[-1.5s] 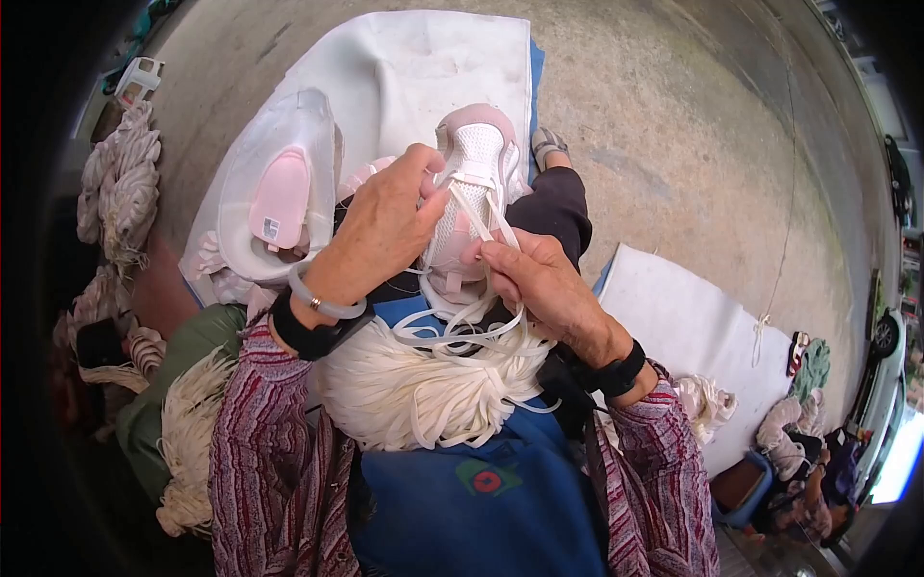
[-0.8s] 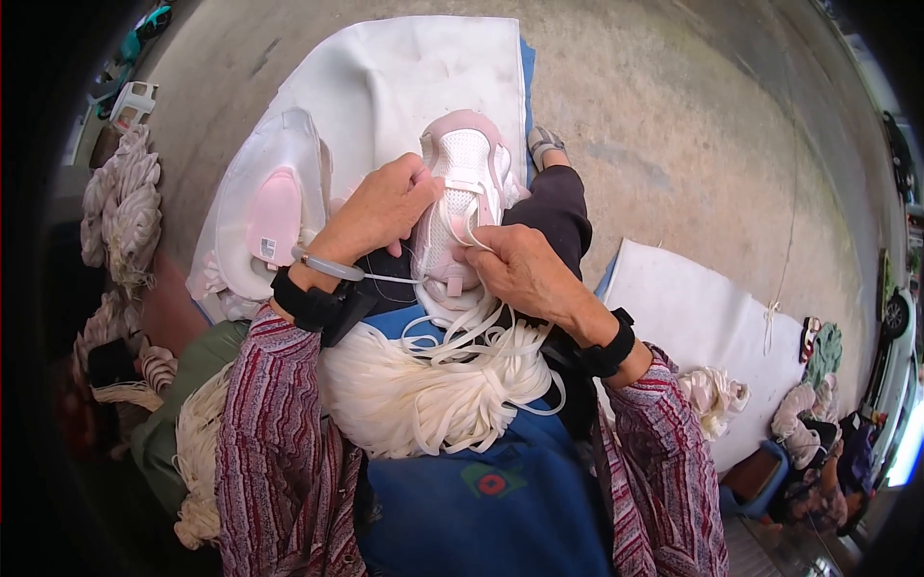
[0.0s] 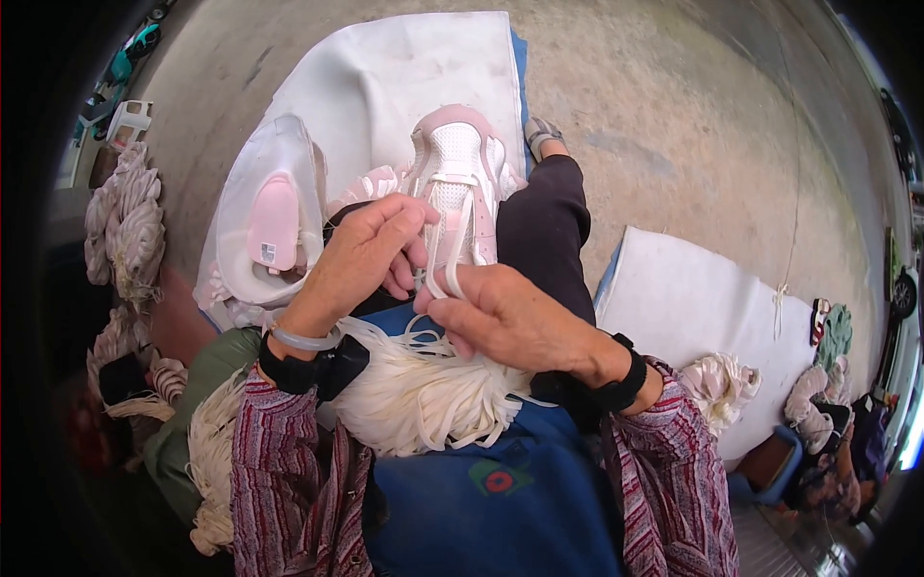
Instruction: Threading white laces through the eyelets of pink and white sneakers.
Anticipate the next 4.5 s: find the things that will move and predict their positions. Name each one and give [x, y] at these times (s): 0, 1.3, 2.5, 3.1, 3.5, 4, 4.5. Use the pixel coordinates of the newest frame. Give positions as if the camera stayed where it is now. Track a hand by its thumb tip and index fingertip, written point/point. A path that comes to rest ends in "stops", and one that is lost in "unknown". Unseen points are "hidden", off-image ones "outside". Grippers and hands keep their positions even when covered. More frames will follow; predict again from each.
white shoelace: [462, 231] [449, 256] [448, 201] [456, 199] [455, 201] [452, 193] [448, 192]
left hand: [414, 214]/[429, 225] [507, 370]/[481, 372] [99, 372]/[95, 347] [411, 232]/[419, 223] [396, 222]/[392, 217] [401, 197]/[396, 186] [407, 188]/[402, 195]
right hand: [434, 308]/[426, 310] [472, 232]/[454, 256] [602, 191]/[610, 193] [527, 259]/[522, 250] [514, 217]/[514, 215] [504, 215]/[507, 210] [497, 203]/[499, 199]

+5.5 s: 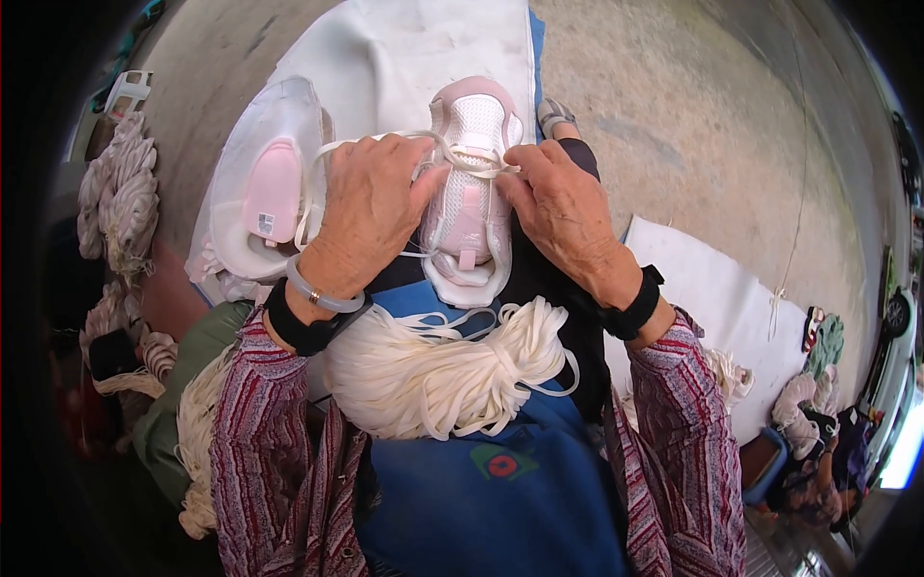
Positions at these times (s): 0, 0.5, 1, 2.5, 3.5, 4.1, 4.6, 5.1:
white shoelace: [471, 164] [471, 162] [475, 161] [448, 175] [545, 242] [490, 217] [456, 250] [473, 229]
left hand: [439, 181]/[429, 157] [423, 192]/[433, 162] [433, 186]/[445, 174] [520, 400]/[507, 387] [521, 217]/[563, 247] [476, 256]/[502, 298] [510, 383]/[518, 404] [561, 430]/[548, 429]
right hand: [501, 184]/[513, 176] [517, 200]/[528, 189] [511, 207]/[510, 192] [554, 195]/[540, 188] unknown

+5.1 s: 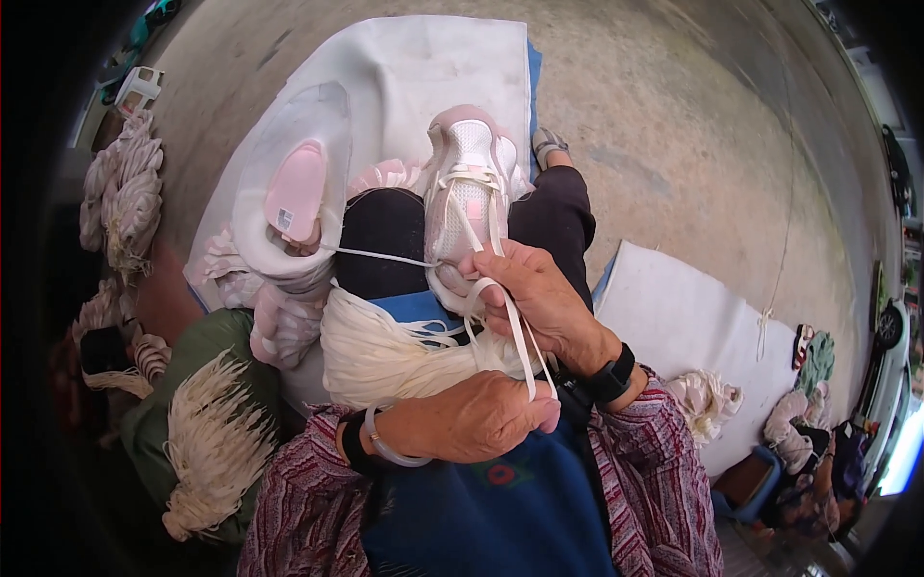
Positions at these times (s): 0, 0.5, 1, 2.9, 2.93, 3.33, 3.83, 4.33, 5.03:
white shoelace: [475, 238] [489, 225] [504, 242] [476, 222] [478, 222] [474, 223] [471, 220] [474, 229] [470, 240]
left hand: [551, 422]/[540, 424] [455, 222]/[445, 248] [449, 180]/[435, 194] [453, 261]/[468, 268] [451, 261]/[468, 266] [442, 263]/[457, 253] [431, 270]/[450, 262] [443, 259]/[464, 259] [486, 327]/[493, 351]
right hand: [480, 254]/[472, 276] [475, 288]/[473, 303] [517, 278]/[509, 311] [520, 222]/[513, 193] [522, 221]/[514, 192] [511, 226]/[518, 202] [501, 289]/[523, 271] [503, 284]/[521, 270] [487, 247]/[467, 261]

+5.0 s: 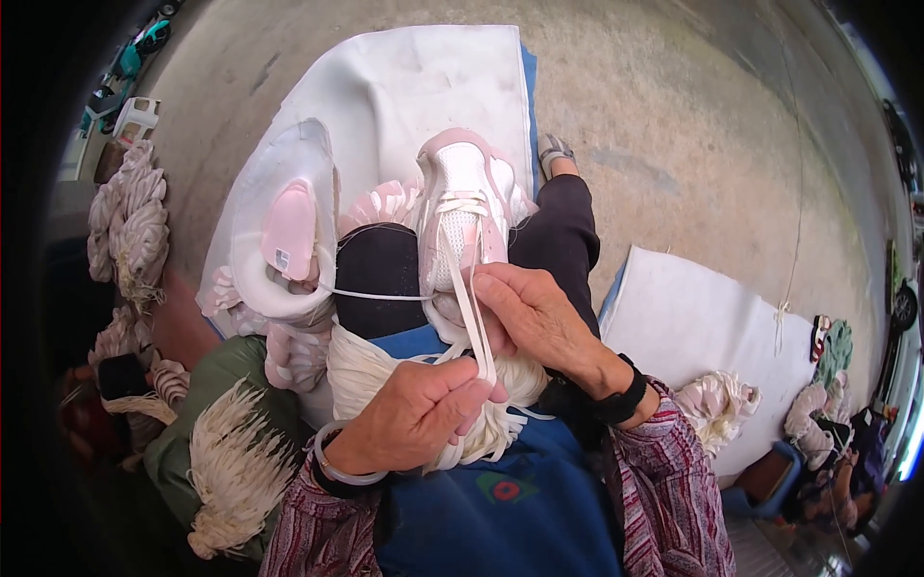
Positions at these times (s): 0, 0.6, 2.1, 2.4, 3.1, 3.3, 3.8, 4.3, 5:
white shoelace: [461, 281] [451, 257] [458, 225] [469, 220] [465, 219] [466, 218] [468, 218] [465, 218] [452, 213]
left hand: [479, 376]/[490, 393] [422, 258]/[450, 261] [210, 257]/[220, 220] [409, 242]/[422, 235] [412, 221]/[422, 212] [417, 221]/[417, 214] [424, 224]/[416, 220] [425, 227]/[425, 215] [413, 255]/[412, 224]
right hand: [479, 285]/[463, 298] [433, 335]/[427, 317] [593, 245]/[590, 230] [531, 231]/[529, 218] [572, 276]/[573, 269] [569, 283]/[572, 276] [525, 244]/[526, 238] [509, 233]/[510, 230] [484, 226]/[498, 223]

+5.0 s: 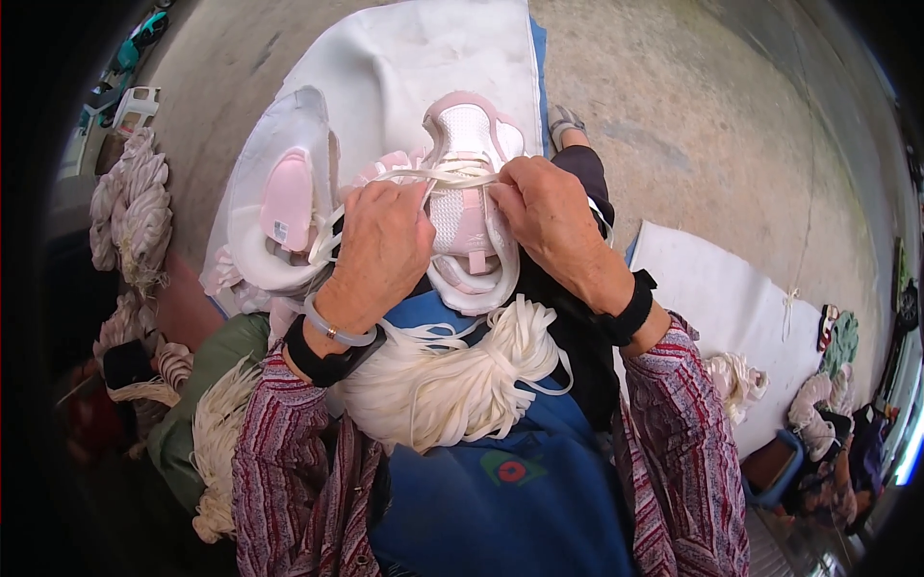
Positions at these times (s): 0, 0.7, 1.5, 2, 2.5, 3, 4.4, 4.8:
white shoelace: [462, 177] [469, 177] [461, 176] [489, 185] [485, 179] [474, 168] [484, 169] [487, 169]
left hand: [421, 221]/[420, 188] [432, 197]/[439, 186] [441, 264]/[451, 254] [448, 220]/[458, 216] [446, 212]/[445, 199] [446, 200]/[447, 195] [458, 196]/[460, 190] [459, 191]/[455, 181]
right hand: [496, 191]/[510, 188] [511, 222]/[513, 196] [518, 210]/[519, 203] [492, 388]/[501, 379] [489, 405]/[486, 399] [489, 217]/[497, 208] [497, 205]/[503, 203] [498, 206]/[505, 203]

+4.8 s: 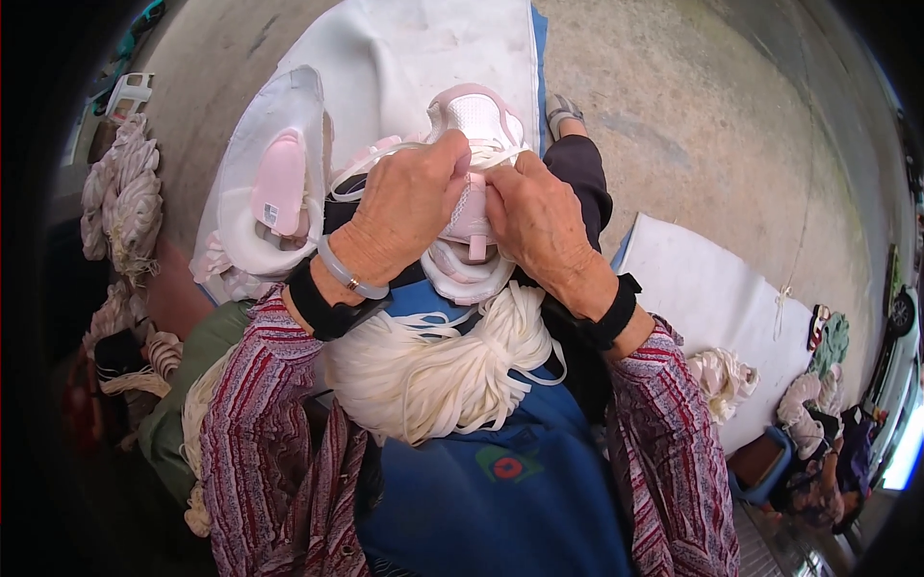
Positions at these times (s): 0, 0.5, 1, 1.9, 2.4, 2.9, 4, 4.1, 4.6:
white shoelace: [485, 156] [486, 155] [487, 153] [534, 227] [516, 215] [498, 199] [468, 156] stops
left hand: [456, 177]/[452, 167] [461, 174]/[453, 162] [462, 176]/[457, 163] [515, 188]/[512, 190] [604, 399]/[615, 381] [439, 285]/[463, 254] [449, 183]/[447, 174] [448, 183]/[446, 175] [442, 189]/[443, 180]
right hand: [496, 193]/[502, 191] [496, 196]/[503, 188] [499, 198]/[503, 192] [588, 174]/[568, 155] [662, 275]/[631, 313] [582, 191]/[563, 162] [487, 183]/[490, 179] [486, 183]/[489, 178] [484, 189]/[493, 187]

